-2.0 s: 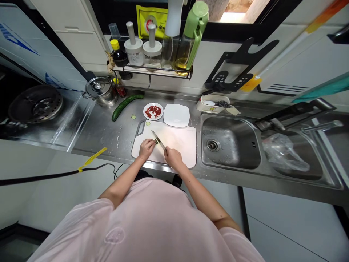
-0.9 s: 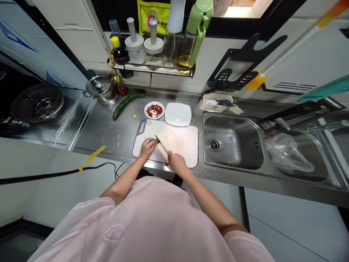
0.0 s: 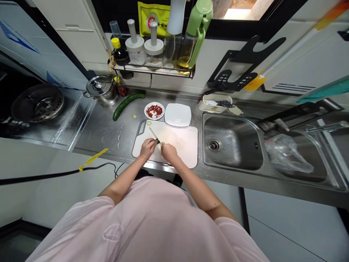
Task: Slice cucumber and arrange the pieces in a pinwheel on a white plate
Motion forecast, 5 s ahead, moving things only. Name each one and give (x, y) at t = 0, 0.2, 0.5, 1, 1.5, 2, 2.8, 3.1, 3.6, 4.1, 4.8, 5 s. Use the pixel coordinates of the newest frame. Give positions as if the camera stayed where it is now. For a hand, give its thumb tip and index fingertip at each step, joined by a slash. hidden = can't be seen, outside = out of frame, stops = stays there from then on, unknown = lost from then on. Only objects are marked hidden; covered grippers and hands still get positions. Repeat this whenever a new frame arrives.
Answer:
kitchen knife: (156, 138) (156, 137) (160, 144) (155, 137) (161, 144) (156, 138) (159, 142) (157, 140) (155, 137) (161, 145) (157, 140) (161, 145)
right hand: (163, 147)/(162, 147) (163, 147)/(162, 147) (167, 152)/(166, 153) (161, 145)/(160, 145) (167, 154)/(166, 154) (162, 147)/(161, 147) (165, 150)/(164, 151) (164, 149)/(163, 149) (163, 147)/(161, 146) (168, 156)/(166, 155) (165, 150)/(163, 149) (168, 155)/(167, 154)

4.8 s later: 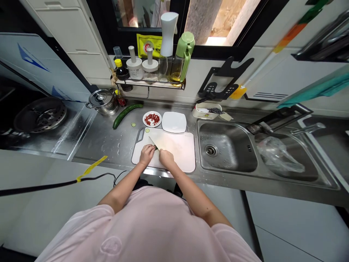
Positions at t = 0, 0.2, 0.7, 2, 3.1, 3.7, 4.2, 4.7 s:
kitchen knife: (155, 146) (160, 151) (155, 144) (164, 156) (168, 148) (169, 153) (170, 150) (173, 152)
thin cucumber slice: hidden hidden hidden hidden (168, 144) (164, 145) (154, 137) (152, 135)
left hand: (154, 149)/(156, 148) (154, 149)/(156, 148) (154, 149)/(156, 148) (154, 149)/(156, 147) (153, 144)/(151, 138) (166, 148)/(166, 144) (154, 138)/(154, 137) unknown
right hand: (163, 155)/(161, 154) (167, 160)/(165, 160) (163, 154)/(160, 153) (170, 164)/(169, 164) (173, 159)/(175, 151) (173, 161)/(172, 152) (177, 161)/(178, 153) (179, 162)/(180, 155)

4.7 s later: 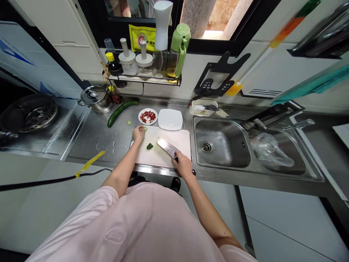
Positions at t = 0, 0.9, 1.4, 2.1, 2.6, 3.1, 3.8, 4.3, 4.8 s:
kitchen knife: (169, 149) (169, 149) (167, 148) (160, 146) (158, 147) (156, 148) (155, 147) (155, 146) (151, 142)
right hand: (175, 159)/(176, 152) (175, 159)/(175, 152) (173, 158)/(173, 150) (166, 154)/(167, 155) (164, 154)/(165, 156) (162, 155)/(163, 156) unknown

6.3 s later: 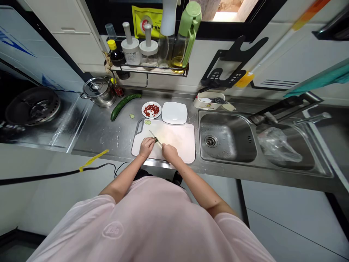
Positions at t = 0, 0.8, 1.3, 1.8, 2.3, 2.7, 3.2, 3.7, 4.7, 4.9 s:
right hand: (165, 148)/(163, 148) (164, 148)/(163, 149) (165, 149)/(163, 149) (167, 152)/(166, 152) (164, 148)/(162, 147) (166, 150)/(163, 150) (170, 156)/(168, 156) (167, 152)/(165, 152) (165, 149)/(162, 148) (167, 151)/(164, 151)

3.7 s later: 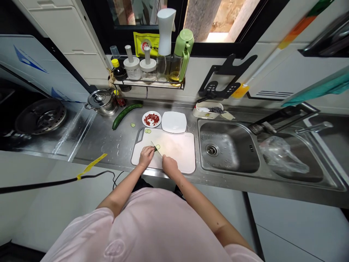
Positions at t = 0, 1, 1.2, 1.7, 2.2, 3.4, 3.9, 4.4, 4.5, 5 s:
kitchen knife: (158, 151) (156, 148) (158, 151) (165, 159) (177, 151) (178, 148) stops
thin cucumber slice: (158, 146) (158, 146) (158, 146) (158, 146) (158, 146) hidden (160, 140) (151, 131) stops
left hand: (153, 151)/(156, 149) (153, 151)/(156, 149) (153, 151)/(156, 149) (153, 151)/(155, 148) (153, 150)/(154, 147) (158, 146)/(158, 146) (159, 142)/(161, 140) (151, 132)/(150, 129) stops
right hand: (166, 161)/(164, 161) (164, 158)/(162, 157) (166, 160)/(164, 160) (172, 169)/(171, 169) (182, 162)/(182, 162) (181, 158)/(182, 160) stops

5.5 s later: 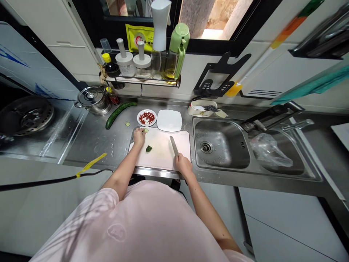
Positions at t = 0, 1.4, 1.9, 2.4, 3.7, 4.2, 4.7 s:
kitchen knife: (174, 146) (174, 146) (163, 150) (156, 152) (155, 151) (151, 146) (153, 149)
left hand: (144, 132)/(145, 131) (149, 148)/(149, 147) (150, 152)/(152, 150) stops
right hand: (178, 156)/(178, 158) (178, 157)/(178, 157) (168, 160)/(169, 160) (161, 161)/(162, 161) (160, 160)/(161, 160) (157, 154)/(157, 155) (158, 157)/(159, 158)

